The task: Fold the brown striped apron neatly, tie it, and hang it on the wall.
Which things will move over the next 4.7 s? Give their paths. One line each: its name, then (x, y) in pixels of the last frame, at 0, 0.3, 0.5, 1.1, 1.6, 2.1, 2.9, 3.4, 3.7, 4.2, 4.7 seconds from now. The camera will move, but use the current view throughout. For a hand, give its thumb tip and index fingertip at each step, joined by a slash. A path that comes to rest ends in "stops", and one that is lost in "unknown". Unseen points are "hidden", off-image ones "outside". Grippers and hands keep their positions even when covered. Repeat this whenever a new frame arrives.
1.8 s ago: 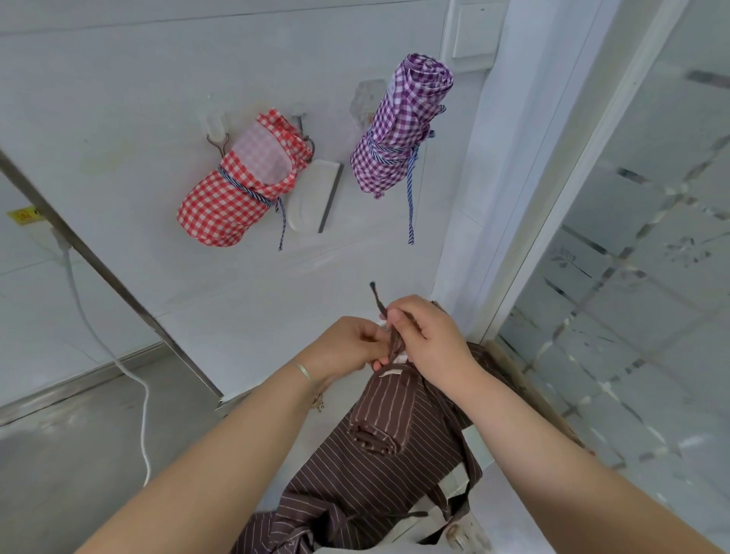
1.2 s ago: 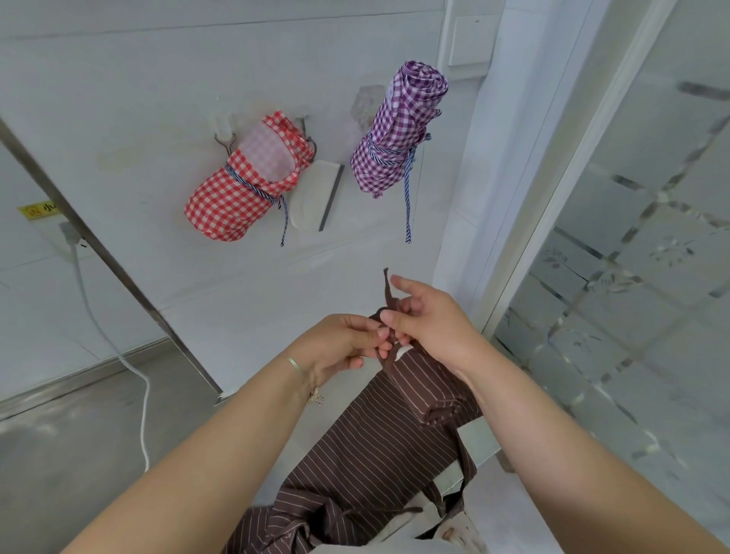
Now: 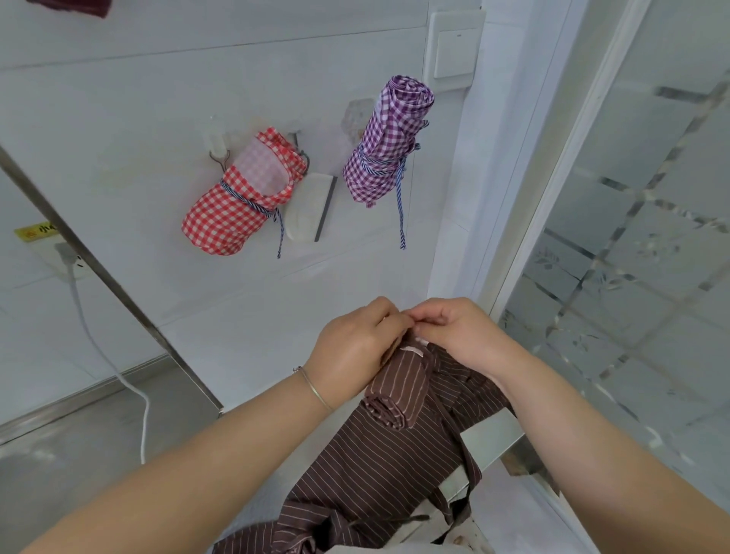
rolled brown striped apron: (404, 375) (398, 369) (393, 358) (411, 287) (468, 215) outside outside outside outside outside outside
left hand: (404, 339)/(410, 320) (403, 326)/(408, 314) (401, 309)/(403, 303) (409, 289)/(414, 285) (424, 214)/(445, 194) (383, 7)/outside outside outside outside outside outside
right hand: (410, 330)/(395, 320) (408, 328)/(398, 323) (408, 313)/(405, 314) (417, 287)/(423, 282) (497, 197)/(449, 187) outside outside outside outside outside outside

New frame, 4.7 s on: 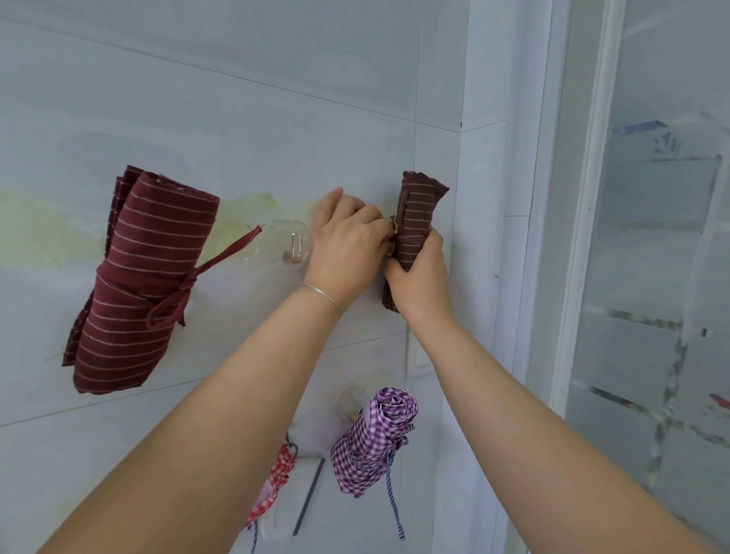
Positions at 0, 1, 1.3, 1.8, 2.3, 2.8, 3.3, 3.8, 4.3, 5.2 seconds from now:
rolled brown striped apron: (413, 234) (413, 254) (442, 421) stops
left hand: (378, 238)/(379, 243) (372, 244)/(374, 248) (380, 367)/(400, 351) outside outside outside outside outside outside outside
right hand: (388, 254)/(411, 229) (403, 319)/(435, 289) (420, 457)/(419, 426) outside outside outside outside outside outside outside

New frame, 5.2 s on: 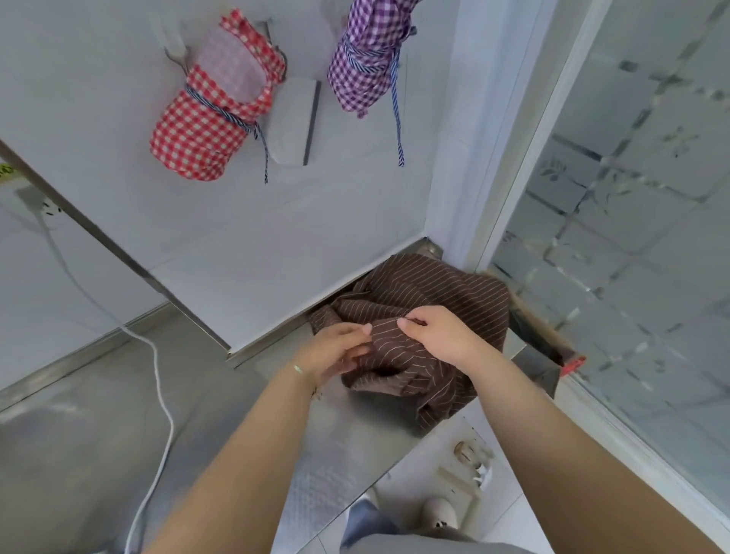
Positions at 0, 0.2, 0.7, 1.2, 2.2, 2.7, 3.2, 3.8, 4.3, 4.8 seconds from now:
loose brown striped apron: (416, 326) (406, 322) (425, 323) (439, 325) (536, 372) (607, 383) (577, 351) (582, 282) (596, 283) (537, 242)
left hand: (375, 331)/(375, 336) (352, 349)/(348, 368) (385, 333)/(385, 335) (381, 352)/(383, 354) (389, 244)/(398, 254) (445, 230)/(455, 217) (413, 225)/(429, 207) (365, 239)/(363, 249) (368, 266)/(376, 262) (291, 160)/(291, 132)
right hand: (397, 317)/(394, 329) (420, 325)/(415, 323) (460, 329)/(457, 327) (425, 379)/(427, 386) (426, 261)/(421, 271) (444, 218)/(464, 211) (460, 177)/(473, 194) (612, 75)/(611, 95) (602, 77)/(596, 93) (614, 93)/(609, 102)

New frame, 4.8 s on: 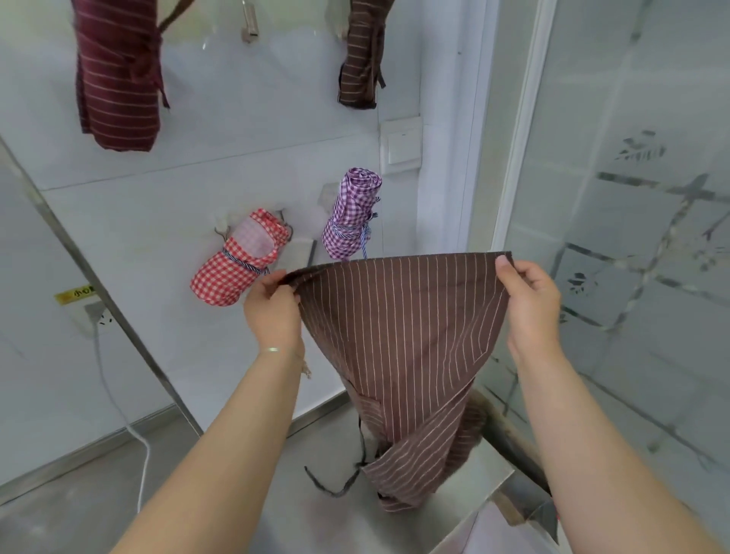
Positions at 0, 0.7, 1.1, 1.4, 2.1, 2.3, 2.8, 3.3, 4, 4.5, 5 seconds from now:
loose brown striped apron: (411, 360) (406, 393) (416, 380) (411, 365) (443, 346) (452, 359) (439, 371) (447, 414) (427, 524) outside outside
left hand: (284, 292)/(287, 274) (398, 252)/(403, 271) (391, 221)/(396, 236) (387, 195)/(391, 205) (400, 120)/(400, 131) (419, 126)/(417, 137) (393, 99)/(384, 110) (302, 247)/(311, 257) (256, 423)/(249, 447) (182, 505)/(185, 511) (162, 518)/(175, 520)
right hand: (498, 258)/(495, 264) (410, 270)/(417, 253) (414, 285)/(431, 281) (432, 313)/(451, 331) (511, 309)/(519, 330) (525, 323)/(516, 338) (504, 348)/(525, 374) (531, 381)/(560, 395) (501, 413)/(509, 417) (419, 443)/(419, 449) (367, 450)/(367, 452)

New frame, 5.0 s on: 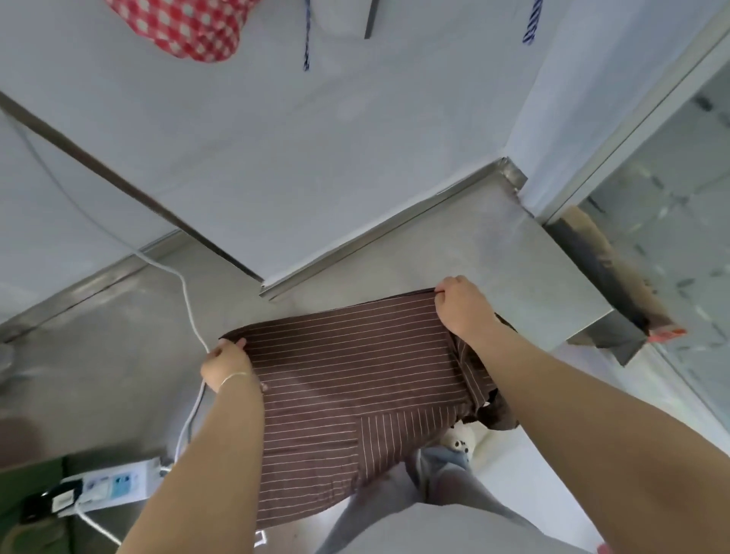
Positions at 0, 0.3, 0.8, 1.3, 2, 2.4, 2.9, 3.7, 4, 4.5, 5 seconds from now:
loose brown striped apron: (359, 388) (360, 392) (373, 389) (378, 379) (402, 387) (399, 366) (422, 372) (443, 377) (447, 378) (430, 376) (432, 363)
left hand: (222, 343)/(236, 342) (374, 333)/(362, 296) (399, 358)/(393, 307) (386, 359)/(383, 304) (443, 343)/(435, 285) (459, 365)/(453, 300) (460, 368)/(449, 289) (462, 373)/(447, 290) (461, 371)/(448, 287) (463, 368)/(450, 287) (487, 337)/(488, 295)
right hand: (441, 288)/(438, 287) (430, 291)/(426, 291) (478, 320)/(483, 324) (495, 282)/(495, 290) (480, 316)/(507, 296) (524, 325)/(523, 322) (577, 301)/(584, 323) (652, 294)/(647, 289) (680, 210)/(639, 252) (645, 243)/(662, 248) (551, 290)/(596, 272)

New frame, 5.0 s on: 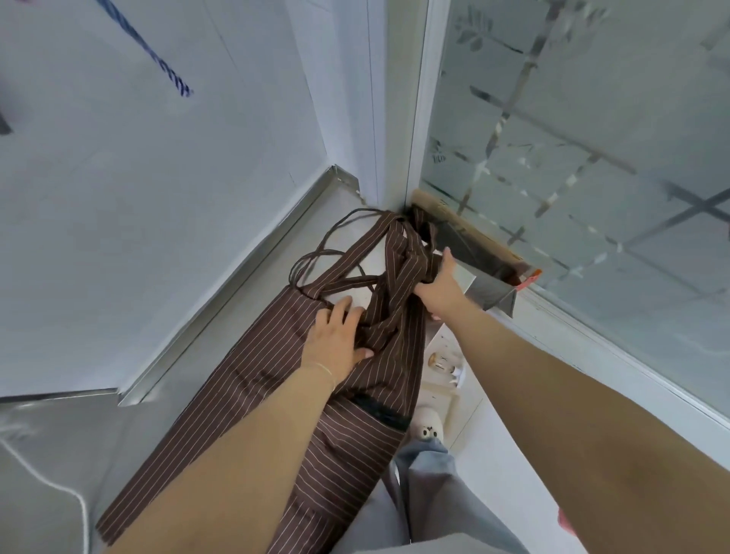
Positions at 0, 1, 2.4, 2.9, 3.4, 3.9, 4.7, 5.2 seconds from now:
loose brown striped apron: (325, 400) (324, 392) (315, 409) (305, 390) (261, 379) (244, 381) (245, 383) (270, 385)
left hand: (371, 349)/(359, 306) (344, 301)/(339, 288) (380, 437)/(366, 393) (245, 553)/(252, 553) (118, 540)/(128, 535) (186, 514)/(158, 553) outside/(79, 528) (134, 524)/(145, 510)
right hand: (409, 281)/(444, 247) (443, 283)/(459, 299) (426, 350)/(433, 341) (441, 324)/(462, 312) (361, 276)/(372, 244) (260, 392)/(256, 341) (334, 359)/(335, 351) (329, 378)/(343, 362)

